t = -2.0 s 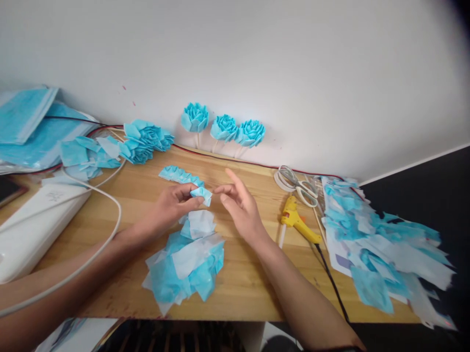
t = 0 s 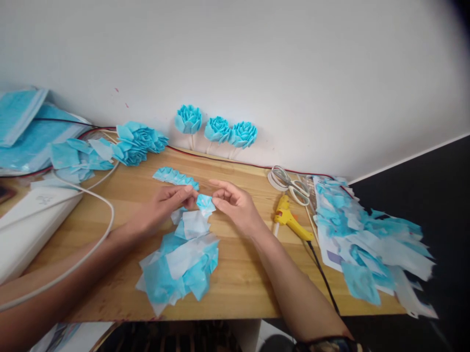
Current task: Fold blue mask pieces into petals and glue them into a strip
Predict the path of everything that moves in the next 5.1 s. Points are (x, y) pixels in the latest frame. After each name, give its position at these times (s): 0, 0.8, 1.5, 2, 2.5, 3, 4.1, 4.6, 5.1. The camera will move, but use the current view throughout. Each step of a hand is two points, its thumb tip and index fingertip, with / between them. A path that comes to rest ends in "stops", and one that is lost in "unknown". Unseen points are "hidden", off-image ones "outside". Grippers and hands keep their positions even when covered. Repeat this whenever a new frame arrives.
small folded blue petal: (206, 203) (212, 196) (212, 199) stops
yellow hot glue gun: (286, 215) (286, 215) (284, 208) (288, 210) (248, 193) (223, 191) (222, 189) (258, 191) (266, 195)
left hand: (194, 190)/(191, 209) (177, 171)/(173, 189) (175, 183)/(179, 187) (173, 189)/(182, 189) (175, 200)/(184, 193) unknown
right hand: (212, 200)/(207, 182) (219, 195)/(215, 182) (290, 206)/(286, 191) (294, 223)/(294, 196) (246, 195)/(237, 196) (219, 195)/(218, 206) (216, 195)/(215, 189) (264, 202)/(259, 178) (219, 190)/(216, 194)

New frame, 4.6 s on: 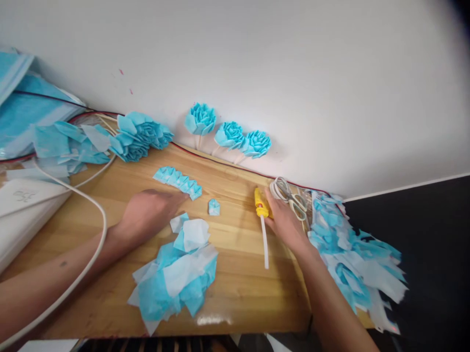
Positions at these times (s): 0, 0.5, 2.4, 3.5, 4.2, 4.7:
small folded blue petal: (214, 207) (214, 207) (201, 197) stops
yellow hot glue gun: (261, 203) (269, 211) stops
left hand: (176, 206)/(182, 201) (175, 204)/(183, 199) (180, 207)/(190, 202) (179, 205)/(188, 200) (178, 205)/(188, 196) (179, 200)/(187, 192)
right hand: (264, 214)/(263, 189) (223, 199)/(219, 202) (211, 192)/(208, 196) (207, 194)/(197, 186) (215, 188)/(208, 179) (210, 192)/(201, 181)

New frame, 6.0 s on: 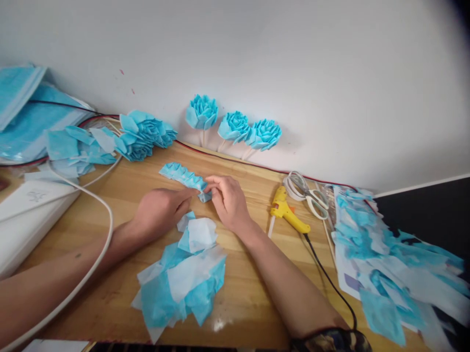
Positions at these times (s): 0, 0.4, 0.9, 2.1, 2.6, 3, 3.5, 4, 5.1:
right hand: (214, 189)/(204, 180) (216, 186)/(206, 178) (220, 185)/(210, 175) (220, 183)/(212, 174) (211, 190)/(199, 176) (221, 182)/(213, 168) (227, 179)/(224, 162) (226, 181)/(220, 166) (212, 188)/(202, 180)

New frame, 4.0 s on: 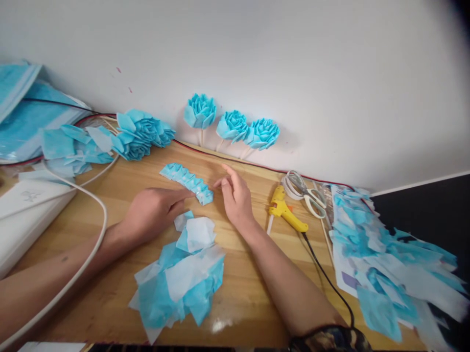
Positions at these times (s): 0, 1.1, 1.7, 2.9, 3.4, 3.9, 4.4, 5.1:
left hand: (182, 200)/(194, 195) (185, 204)/(193, 202) (185, 203)/(196, 200) (176, 186)/(186, 184) (163, 165)/(169, 162) (162, 169)/(161, 171) (161, 162)/(164, 156) (155, 162)/(160, 151)
right hand: (224, 181)/(218, 165) (210, 187)/(200, 179) (215, 182)/(206, 174) (218, 181)/(211, 176) (215, 184)/(208, 180) (207, 185)/(205, 188) (207, 185)/(206, 184) (213, 183)/(206, 175)

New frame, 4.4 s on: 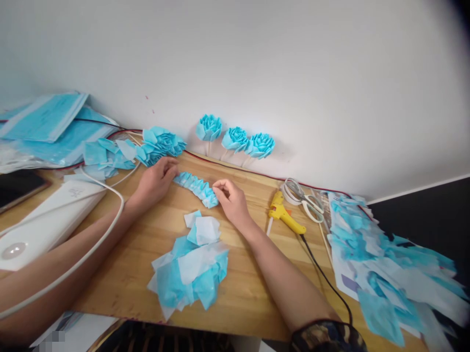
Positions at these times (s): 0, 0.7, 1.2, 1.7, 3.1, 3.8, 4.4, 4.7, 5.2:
strip of blue petals: (196, 187) (196, 189) (196, 189) (196, 189) (197, 190) (203, 182) (204, 181) (199, 173) (202, 178)
left hand: (176, 168)/(178, 163) (171, 168)/(174, 159) (169, 167)/(173, 160) (167, 167)/(172, 160) (181, 171)/(179, 173) (191, 177)/(191, 173) (198, 176)/(198, 182) (193, 170)/(191, 181) (194, 172)/(193, 181)
right hand: (214, 188)/(213, 188) (219, 186)/(213, 179) (218, 187)/(212, 179) (218, 190)/(212, 176) (220, 192)/(212, 180) (209, 182)/(207, 164) (206, 168)/(203, 170) (212, 166)/(203, 162) (210, 168)/(202, 167)

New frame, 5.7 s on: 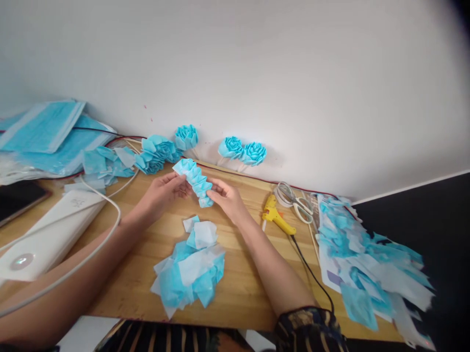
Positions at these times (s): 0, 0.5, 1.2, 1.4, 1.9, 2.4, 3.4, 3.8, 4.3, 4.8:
left hand: (188, 175)/(188, 184) (202, 195)/(201, 189) (195, 184)/(194, 185) (202, 194)/(199, 180) (202, 196)/(200, 180) (204, 198)/(203, 183) (203, 196)/(204, 182) (205, 201)/(202, 184) (204, 197)/(199, 183) (187, 187)/(173, 199)
right hand: (206, 191)/(203, 179) (207, 191)/(204, 179) (209, 194)/(206, 178) (208, 194)/(206, 178) (202, 198)/(203, 176) (202, 200)/(203, 177) (202, 198)/(206, 172) (200, 201)/(205, 172) (211, 191)/(209, 175) (214, 196)/(208, 184)

